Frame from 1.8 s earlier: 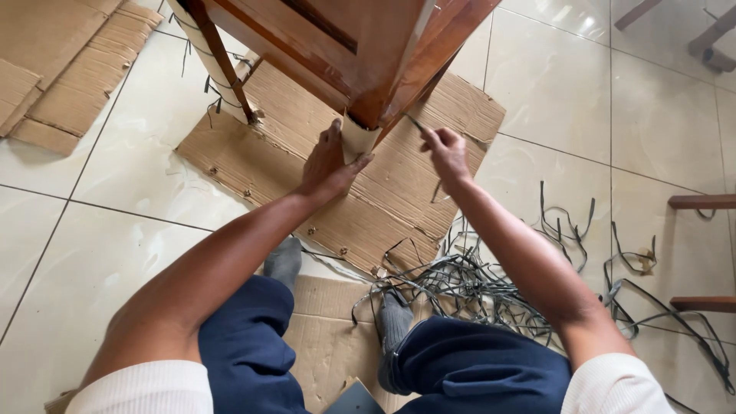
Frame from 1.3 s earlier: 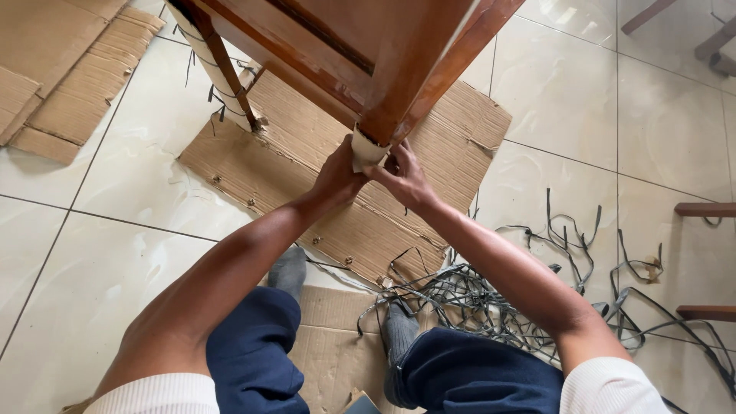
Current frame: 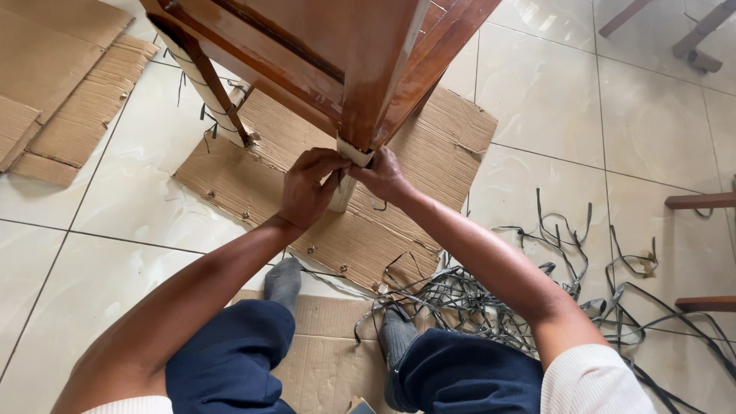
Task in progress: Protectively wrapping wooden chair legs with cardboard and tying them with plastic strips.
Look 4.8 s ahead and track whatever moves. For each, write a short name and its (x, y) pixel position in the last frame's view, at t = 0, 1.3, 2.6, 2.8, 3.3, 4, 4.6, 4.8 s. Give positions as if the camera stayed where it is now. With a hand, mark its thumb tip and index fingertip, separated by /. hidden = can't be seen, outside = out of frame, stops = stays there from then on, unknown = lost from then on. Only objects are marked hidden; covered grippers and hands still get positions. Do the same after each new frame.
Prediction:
black plastic strip: (370, 164) (370, 179) (361, 164) (361, 166) (361, 165) (358, 177) (359, 176) (353, 168)
left hand: (343, 169)/(346, 160) (356, 172)/(360, 164) (361, 174)/(358, 165) (360, 176)/(360, 166) (359, 176)/(359, 170) (351, 183)/(356, 176) (344, 188)/(341, 181) (335, 182)/(331, 176)
right hand: (346, 168)/(347, 152) (383, 190)/(382, 186) (367, 191)/(361, 185) (363, 188)/(363, 181) (371, 174)/(379, 169) (368, 188)/(369, 185) (379, 177)/(374, 171) (385, 165)/(381, 161)

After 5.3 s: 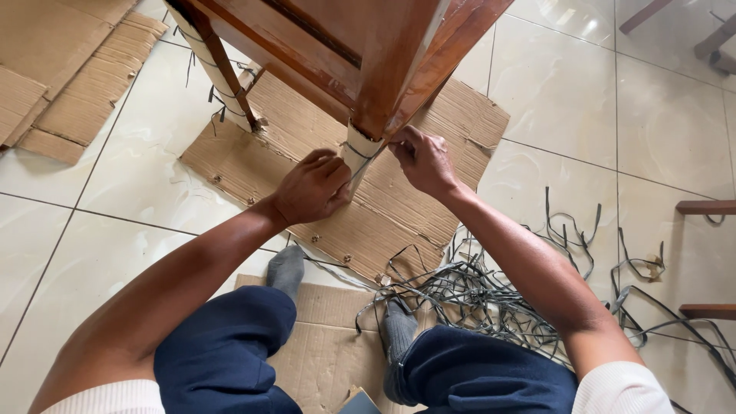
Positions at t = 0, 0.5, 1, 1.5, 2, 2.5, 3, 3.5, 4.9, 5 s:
left hand: (346, 185)/(342, 179) (336, 160)/(330, 160) (359, 194)/(356, 191) (363, 164)/(360, 157) (362, 169)/(361, 160) (363, 165)/(358, 157) (360, 169)/(356, 158) (361, 168)/(356, 158) (355, 171)/(354, 163) (353, 171)/(354, 161)
right hand: (393, 145)/(393, 140) (400, 163)/(391, 155) (380, 177)/(367, 164) (367, 171)/(368, 164) (369, 170)/(373, 164) (374, 162)/(375, 157) (371, 173)/(369, 163) (375, 172)/(371, 166) (387, 158)/(390, 154) (388, 153)/(391, 150)

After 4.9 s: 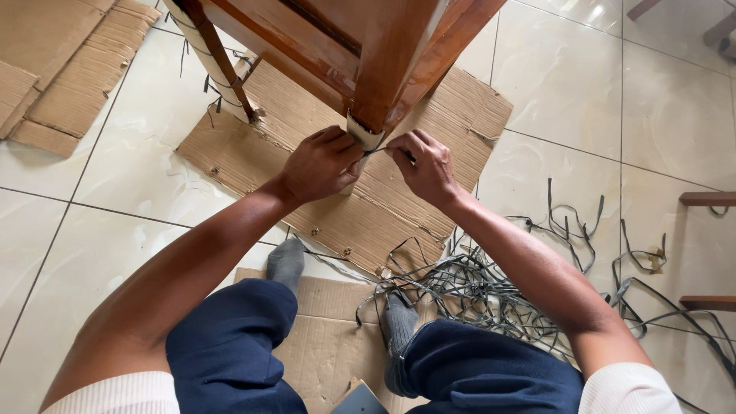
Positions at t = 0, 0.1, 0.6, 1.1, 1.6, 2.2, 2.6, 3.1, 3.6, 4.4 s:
black plastic strip: (373, 151) (370, 153) (372, 151) (371, 151) (370, 150) (375, 149) (379, 148) (374, 148) (357, 167) (357, 167)
left hand: (356, 164)/(355, 156) (355, 164)/(355, 154) (360, 161)/(358, 155) (369, 168)/(358, 147) (361, 160)/(354, 153) (371, 171)/(361, 165) (374, 168)/(367, 160) (374, 169)/(365, 162) (393, 195)/(401, 186) (407, 257)/(411, 248)
right hand: (389, 151)/(392, 146) (390, 146)/(394, 142) (385, 151)/(390, 146) (387, 151)/(392, 147) (389, 149)/(394, 145) (390, 146)/(394, 142) (389, 143)/(390, 138) (388, 140)/(391, 139) (399, 175)/(403, 176) (472, 260)/(471, 261)

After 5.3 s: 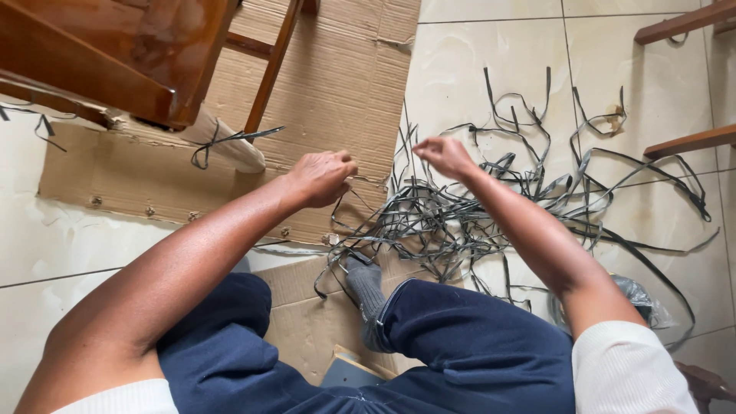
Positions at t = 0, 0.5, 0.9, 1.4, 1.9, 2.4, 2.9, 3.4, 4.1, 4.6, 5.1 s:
black plastic strip: (408, 149) (315, 169) (261, 171) (302, 107) (238, 115) (171, 115) (216, 139) (207, 148) (191, 134) (176, 135) (194, 132)
left hand: (346, 190)/(350, 177) (312, 170)/(315, 159) (237, 183)/(239, 182) (192, 163)/(193, 157) (174, 110)/(169, 88) (170, 135)/(177, 136) (207, 154)/(212, 157) (215, 161)/(220, 160) (206, 162)/(212, 153) (191, 155)/(184, 146) (172, 139)/(198, 136)
right hand: (418, 154)/(414, 152) (329, 172)/(322, 168) (288, 169)/(292, 166) (308, 114)/(318, 115) (228, 95)/(230, 76) (240, 102)/(242, 112) (220, 161)/(222, 167) (220, 167)/(222, 167) (196, 140)/(201, 136) (194, 146)/(183, 138) (202, 135)/(199, 129)

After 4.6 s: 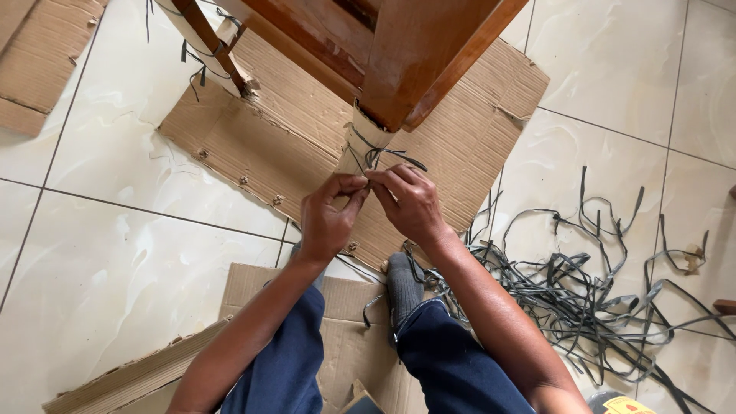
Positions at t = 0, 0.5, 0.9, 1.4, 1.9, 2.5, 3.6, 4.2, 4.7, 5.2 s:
left hand: (365, 189)/(363, 179) (345, 163)/(363, 167) (343, 166)/(366, 172) (361, 182)/(357, 175) (350, 176)/(347, 171) (348, 178)/(345, 172) (364, 162)/(365, 166) stops
right hand: (373, 183)/(369, 174) (380, 175)/(380, 169) (377, 173)/(380, 166) (378, 181)/(375, 173) (396, 156)/(399, 153) (390, 175)/(386, 169) (372, 175)/(374, 170) (374, 176)/(376, 170) (374, 173)/(378, 166) (376, 170)/(376, 164)

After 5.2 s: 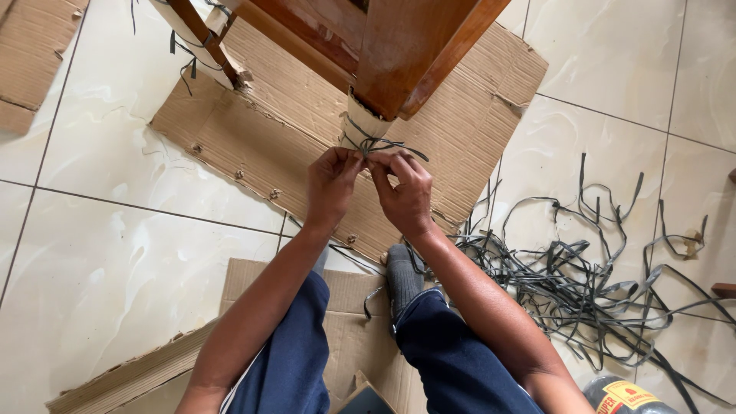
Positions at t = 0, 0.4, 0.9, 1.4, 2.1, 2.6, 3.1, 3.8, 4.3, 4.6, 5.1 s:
black plastic strip: hidden hidden hidden hidden hidden hidden hidden (480, 209) (477, 190) (432, 205) (387, 198)
left hand: (358, 153)/(363, 158) (358, 156)/(360, 161) (357, 171)/(353, 159) (357, 166)/(355, 159) (357, 162)/(350, 159) (364, 164)/(357, 160) (404, 213)/(403, 206) (412, 234)/(412, 230) (413, 223)/(414, 216) (411, 213)/(411, 180) (370, 195)/(366, 197)
right hand: (372, 163)/(372, 157) (372, 166)/(371, 157) (367, 168)/(366, 161) (367, 169)/(365, 162) (387, 144)/(392, 139) (410, 133)/(421, 126) (429, 190)/(428, 189) (468, 229)/(470, 217) (498, 174)/(489, 169) (442, 190)/(430, 192) (405, 201)/(407, 205)

